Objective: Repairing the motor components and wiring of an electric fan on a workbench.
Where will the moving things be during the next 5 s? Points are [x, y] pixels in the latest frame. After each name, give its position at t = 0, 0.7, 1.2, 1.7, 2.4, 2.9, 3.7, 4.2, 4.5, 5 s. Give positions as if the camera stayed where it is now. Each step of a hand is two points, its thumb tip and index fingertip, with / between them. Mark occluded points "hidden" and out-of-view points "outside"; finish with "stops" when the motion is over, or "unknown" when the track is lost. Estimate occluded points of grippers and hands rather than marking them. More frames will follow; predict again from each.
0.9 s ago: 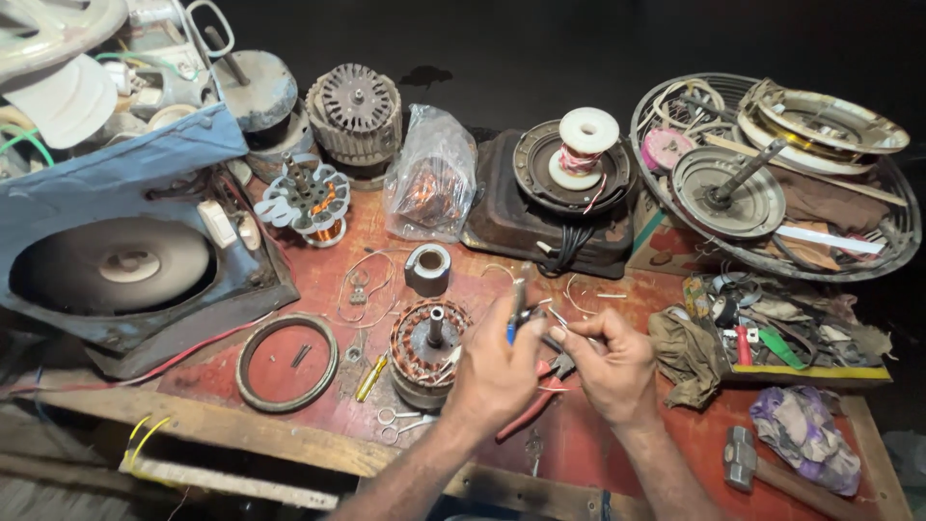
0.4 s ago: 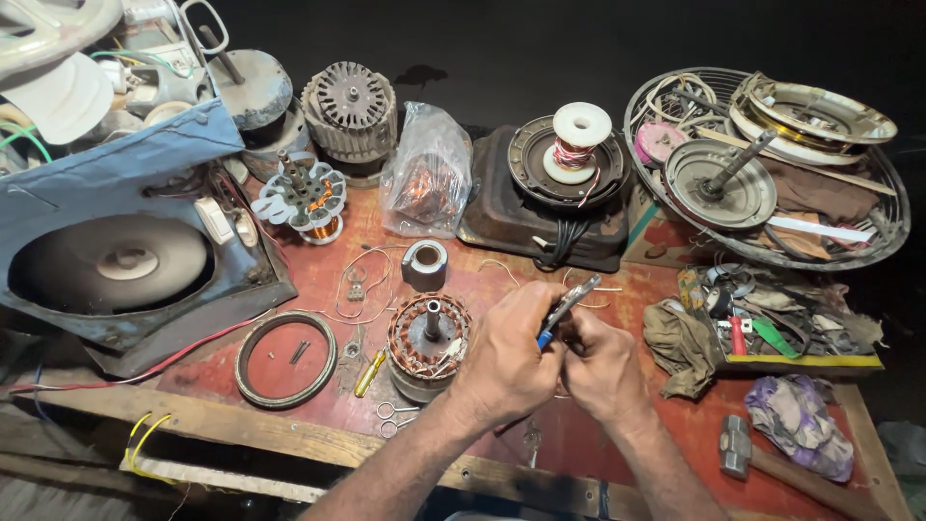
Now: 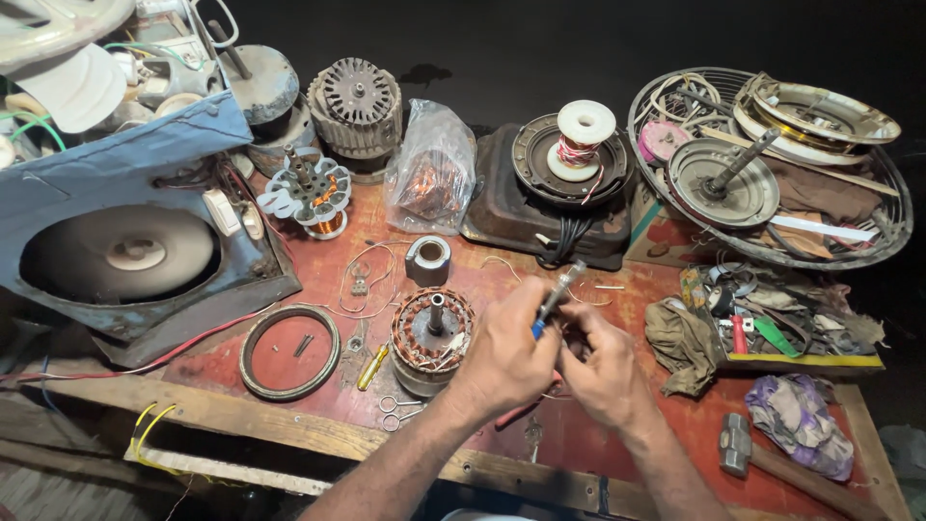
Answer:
blue-handled wire stripper: [548, 308] [531, 354] [525, 356] [508, 325] [337, 308] [352, 331] stops
length of red and white wire: hidden [559, 317] [556, 321] [544, 326] [539, 300] [510, 316] [476, 289] [433, 315] [420, 321] [501, 343]
left hand: [547, 320]/[553, 299] [532, 367]/[533, 321] [543, 373]/[526, 350] [517, 335]/[515, 325] [353, 288]/[341, 284] [495, 323]/[506, 314] [425, 270]/[432, 270] [251, 249]/[254, 255] [228, 251]/[228, 253] [484, 334]/[490, 337]
right hand: [557, 340]/[555, 321] [573, 329]/[565, 325] [567, 333]/[557, 330] [552, 331]/[559, 332] [545, 318]/[550, 295] [512, 348]/[518, 332] [544, 328]/[541, 317] [567, 337]/[561, 328] [568, 330]/[561, 320] [511, 350]/[511, 341]

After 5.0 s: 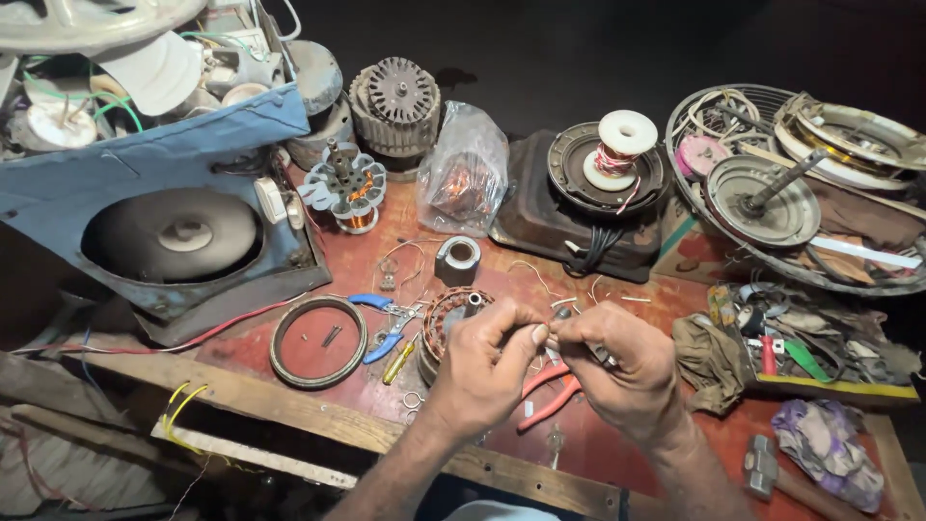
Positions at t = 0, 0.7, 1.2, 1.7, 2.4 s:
length of red and white wire: [551, 337] [548, 342] [536, 333] [501, 401] [498, 329]
left hand: [536, 328]/[539, 330] [538, 339]/[536, 339] [522, 335]/[517, 333] [517, 333]/[514, 342] [485, 336]/[485, 336]
right hand: [559, 345]/[562, 336] [564, 347]/[577, 331] [561, 347]/[569, 323] [562, 340]/[564, 325] [514, 344]/[513, 318]

